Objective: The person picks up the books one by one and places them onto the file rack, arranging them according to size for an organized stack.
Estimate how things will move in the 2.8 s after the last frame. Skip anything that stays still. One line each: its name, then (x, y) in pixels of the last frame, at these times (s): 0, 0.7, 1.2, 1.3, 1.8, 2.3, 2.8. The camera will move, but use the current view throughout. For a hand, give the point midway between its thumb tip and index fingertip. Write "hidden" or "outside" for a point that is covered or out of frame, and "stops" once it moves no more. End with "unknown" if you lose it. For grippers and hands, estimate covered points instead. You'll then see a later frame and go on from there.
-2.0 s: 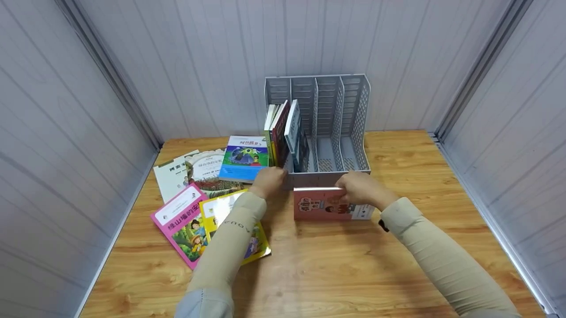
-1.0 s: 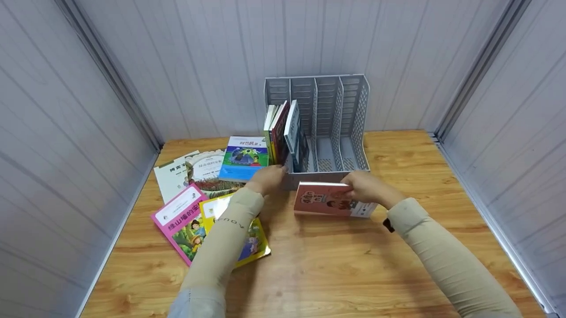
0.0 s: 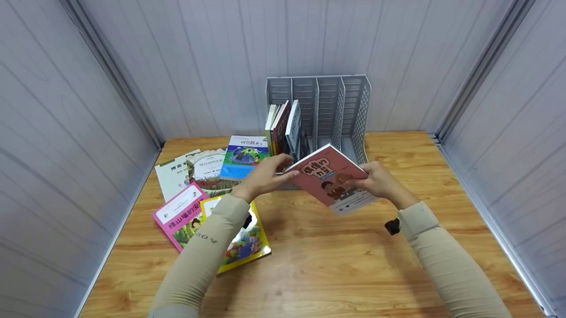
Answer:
salmon-pink book with two cartoon children: (333, 180) (330, 187) (328, 189) (328, 189) (318, 183) (305, 169) (295, 147)
left hand: (295, 166) (306, 174) (303, 177) (303, 177) (297, 171) (285, 158) (276, 139)
right hand: (342, 181) (335, 186) (334, 189) (333, 189) (334, 178) (345, 163) (348, 164)

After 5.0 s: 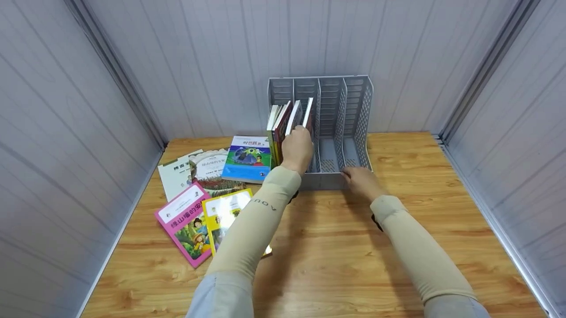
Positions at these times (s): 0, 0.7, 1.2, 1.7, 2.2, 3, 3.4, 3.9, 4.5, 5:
salmon-pink book with two cartoon children: (309, 124) (313, 122) (307, 121) (301, 122) (302, 134) stops
left hand: (302, 134) (304, 128) (299, 123) (299, 130) (293, 129) (255, 137) (238, 153) (233, 181) (232, 204) (232, 202)

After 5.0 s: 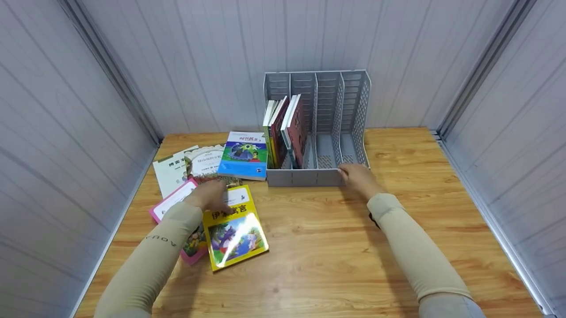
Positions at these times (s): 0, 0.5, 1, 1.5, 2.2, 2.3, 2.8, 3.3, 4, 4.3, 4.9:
yellow storybook: (234, 227) (232, 227) (232, 226) (231, 224) (245, 203) (248, 200) (260, 181) (265, 163) (272, 149) (276, 146) (294, 152)
left hand: (228, 198) (223, 192) (227, 196) (228, 197) (236, 183) (238, 180) (241, 165) (245, 154) (252, 144) (258, 143) (274, 148)
right hand: (335, 170) (335, 170) (334, 171) (335, 171) (335, 170) (335, 170) (335, 171) (335, 172) (337, 144) (317, 154) (301, 161)

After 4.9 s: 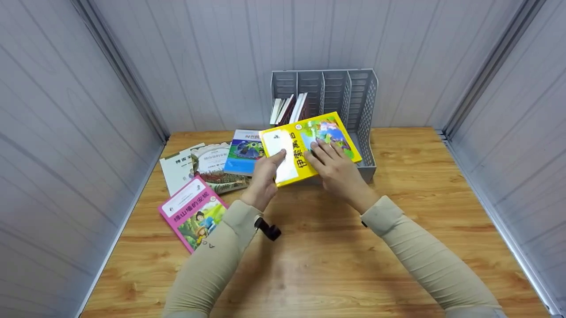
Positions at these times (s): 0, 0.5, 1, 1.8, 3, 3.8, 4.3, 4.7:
yellow storybook: (310, 148) (318, 153) (323, 154) (336, 125) (353, 117) (346, 119) (333, 126) (328, 131)
left hand: (282, 146) (289, 151) (283, 140) (282, 148) (287, 170) stops
right hand: (308, 158) (312, 157) (319, 152) (342, 133) (350, 122) (341, 130) (328, 141) (322, 146)

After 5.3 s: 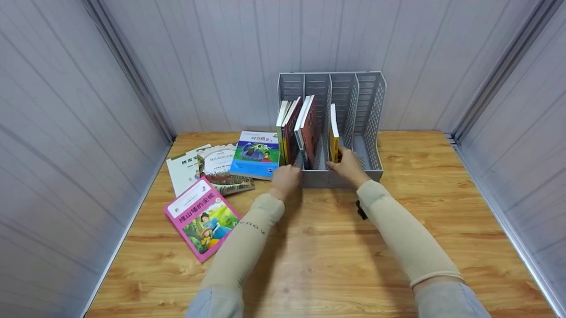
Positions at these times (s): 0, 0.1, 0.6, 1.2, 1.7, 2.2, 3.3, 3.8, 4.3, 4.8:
yellow storybook: (333, 136) (335, 137) (348, 137) stops
left hand: (293, 172) (293, 171) (295, 170) (278, 171) (248, 173) (216, 180) (204, 195) (199, 190) (203, 187) (211, 189)
right hand: (327, 154) (328, 153) (340, 149) (348, 162) (344, 170) stops

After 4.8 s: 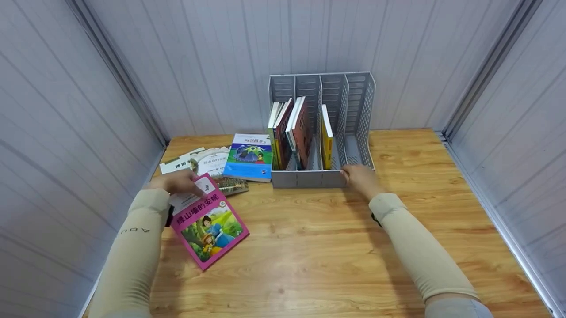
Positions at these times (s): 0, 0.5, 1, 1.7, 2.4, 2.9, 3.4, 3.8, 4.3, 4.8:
magenta storybook: (205, 221) (226, 214) (252, 205) (271, 194) (283, 168) (288, 160) (299, 162) (303, 164) (310, 166) (316, 173)
left hand: (205, 192) (223, 186) (240, 183) (250, 174) (256, 155) (261, 151) (272, 151) (280, 152) (280, 155) (287, 163)
right hand: (338, 171) (338, 172) (339, 173) (339, 173) (339, 174) (342, 158) (350, 135) (327, 152) (306, 186) (310, 183)

